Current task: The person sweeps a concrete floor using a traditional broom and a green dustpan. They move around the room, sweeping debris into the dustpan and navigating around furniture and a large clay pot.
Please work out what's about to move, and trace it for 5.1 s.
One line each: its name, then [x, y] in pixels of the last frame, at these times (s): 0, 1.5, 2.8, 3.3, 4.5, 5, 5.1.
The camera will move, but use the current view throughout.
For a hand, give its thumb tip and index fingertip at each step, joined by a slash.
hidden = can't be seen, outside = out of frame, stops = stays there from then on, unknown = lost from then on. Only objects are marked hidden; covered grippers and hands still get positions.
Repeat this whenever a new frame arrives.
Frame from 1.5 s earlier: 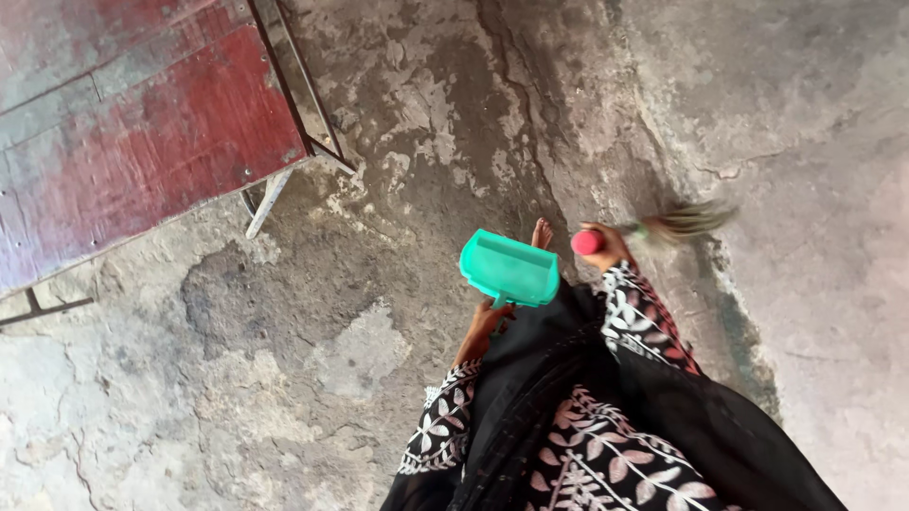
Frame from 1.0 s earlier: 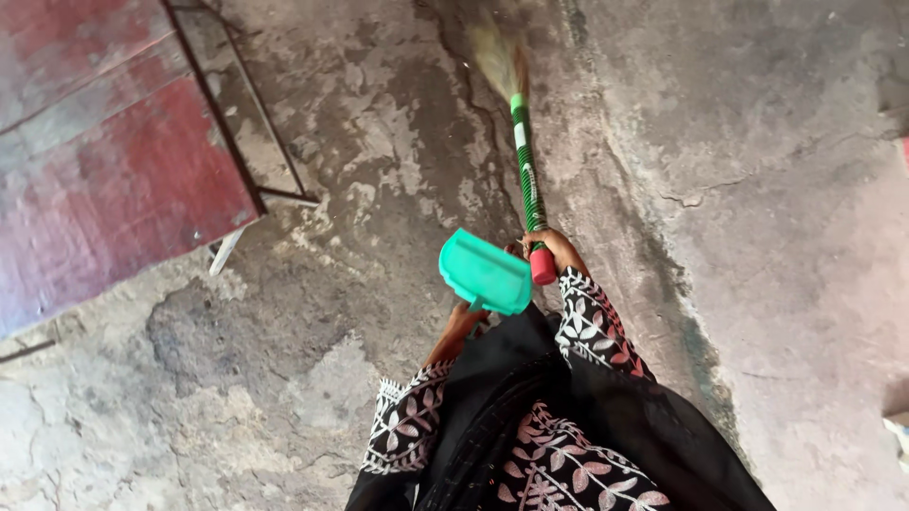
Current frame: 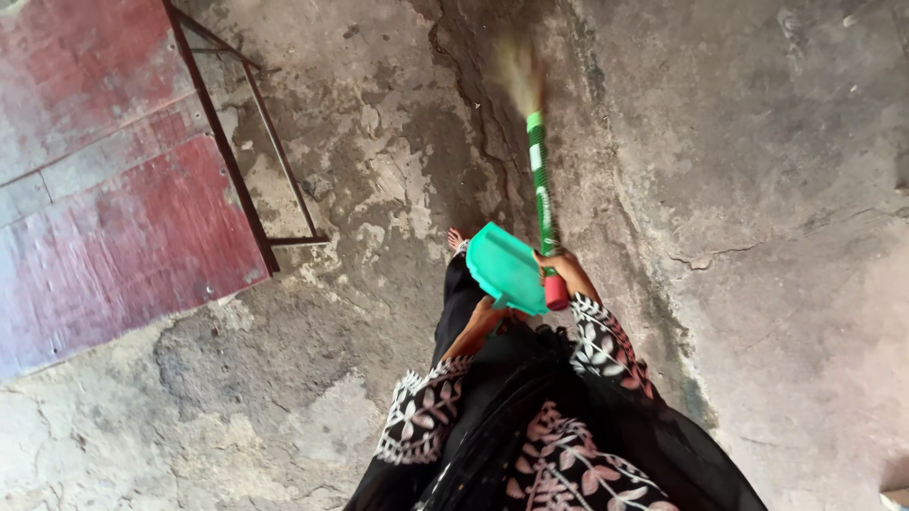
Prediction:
green plastic dustpan: [506, 270] [484, 144] [607, 83] [539, 30] outside outside outside
grass broom with green handle: [537, 159] [500, 50] outside [468, 52] outside outside outside
left hand: [513, 308]/[510, 304] [517, 161]/[514, 164] [642, 101]/[641, 105] [580, 36]/[577, 40] outside outside outside
right hand: [532, 256]/[539, 258] [500, 116]/[513, 127] [604, 32]/[602, 36] [536, 37]/[540, 47] outside outside outside

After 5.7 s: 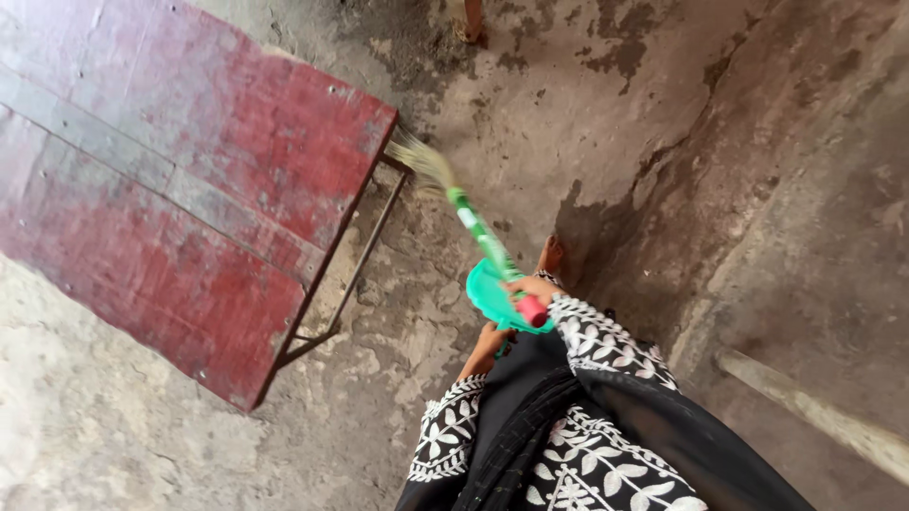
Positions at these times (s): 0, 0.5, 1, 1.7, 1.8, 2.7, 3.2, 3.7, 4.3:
green plastic dustpan: [497, 297] [540, 206] [530, 140] [557, 31] [558, 25] outside outside outside outside
grass broom with green handle: [469, 219] [671, 109] [526, 69] outside outside outside outside outside outside
left hand: [518, 326]/[517, 324] [537, 240]/[535, 241] [545, 177]/[544, 179] [552, 65]/[551, 68] [554, 58]/[551, 62] outside outside outside outside
right hand: [495, 286]/[496, 288] [608, 157]/[606, 170] [550, 127]/[547, 141] outside/[620, 9] [595, 5]/[596, 11] outside outside outside outside

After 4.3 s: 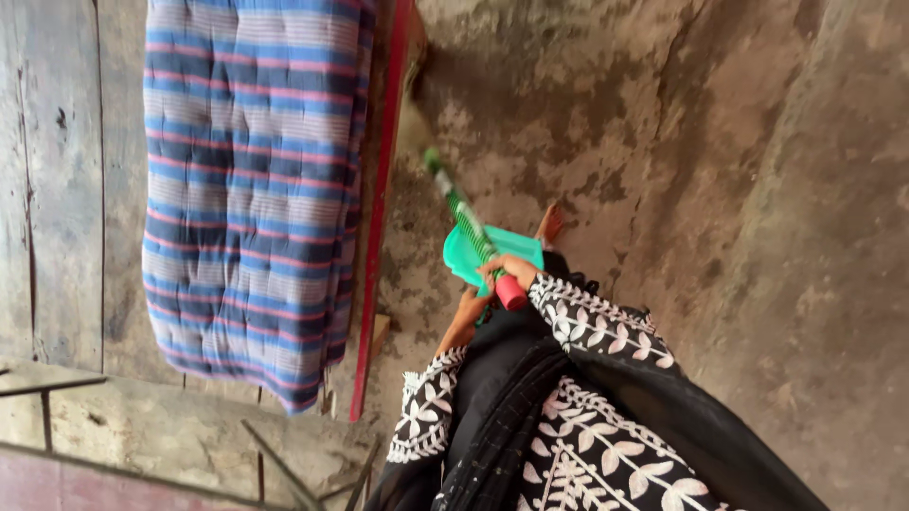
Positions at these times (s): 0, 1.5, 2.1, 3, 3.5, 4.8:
green plastic dustpan: [489, 257] [565, 95] [541, 182] [588, 209] [573, 280] [624, 413]
grass broom with green handle: [447, 189] [654, 44] [608, 309] [720, 256] [594, 415] outside
left hand: [498, 289]/[499, 294] [538, 133]/[531, 128] [500, 176]/[499, 169] [537, 215]/[541, 207] [535, 271]/[540, 262] [604, 394]/[607, 383]
right hand: [482, 268]/[481, 270] [598, 100]/[592, 118] [587, 256]/[568, 253] [608, 212]/[610, 228] [594, 319]/[588, 327] [607, 451]/[595, 449]

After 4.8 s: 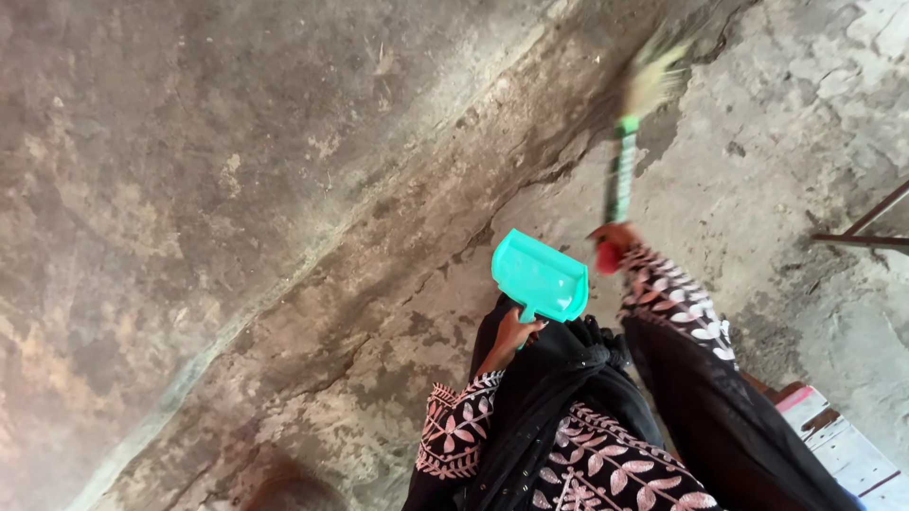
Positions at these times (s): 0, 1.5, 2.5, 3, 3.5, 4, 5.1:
green plastic dustpan: [540, 277] [541, 202] [564, 222] [596, 247] [617, 283] [549, 318] [439, 397]
grass broom with green handle: [626, 145] [465, 163] [490, 113] [478, 166] [587, 180] [432, 292] [340, 369]
left hand: [545, 320]/[535, 317] [587, 214]/[579, 219] [617, 224]/[608, 234] [652, 258]/[640, 261] [673, 296]/[663, 303] [606, 328]/[587, 330] [478, 402]/[475, 399]
right hand: [581, 240]/[591, 244] [570, 200]/[564, 187] [529, 183]/[541, 177] [585, 219]/[582, 206] [596, 242]/[611, 240] [521, 334]/[527, 315] [421, 386]/[430, 373]

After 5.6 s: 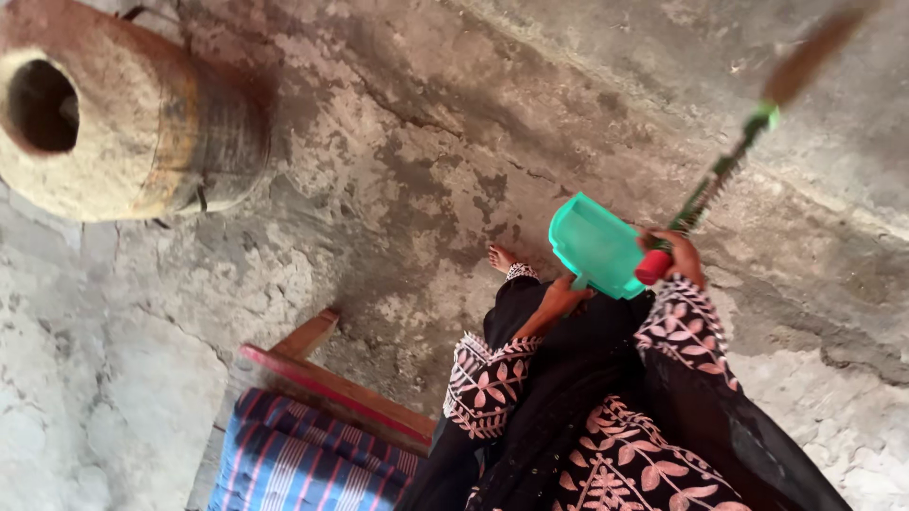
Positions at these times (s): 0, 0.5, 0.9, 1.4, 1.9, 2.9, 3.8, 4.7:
green plastic dustpan: [598, 248] [577, 235] [631, 195] [667, 214] [580, 216] [662, 178] [749, 77] outside
grass broom with green handle: [748, 138] [594, 132] [620, 49] [787, 111] [554, 69] [750, 61] outside outside
left hand: [595, 289]/[593, 284] [602, 277]/[590, 277] [645, 242]/[634, 243] [654, 256]/[647, 256] [599, 261]/[591, 261] [686, 227]/[673, 224] [737, 127]/[728, 125] [740, 24]/[726, 15]
right hand: [655, 221]/[648, 219] [574, 216]/[576, 215] [619, 187]/[628, 173] [670, 170]/[678, 179] [571, 195]/[580, 186] [662, 147]/[668, 147] [844, 31]/[841, 40] outside

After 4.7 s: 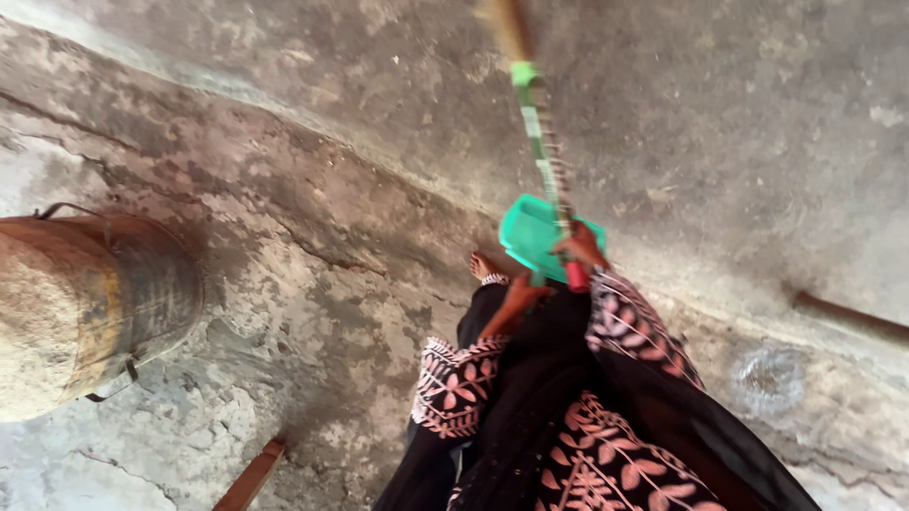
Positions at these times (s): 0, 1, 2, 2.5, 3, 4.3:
green plastic dustpan: [543, 238] [557, 144] outside outside outside outside
grass broom with green handle: [535, 121] outside outside outside outside outside
left hand: [558, 287]/[550, 272] [578, 189]/[565, 188] [527, 1]/[520, 8] outside outside outside
right hand: [550, 248]/[558, 231] [555, 102]/[560, 104] outside outside outside outside

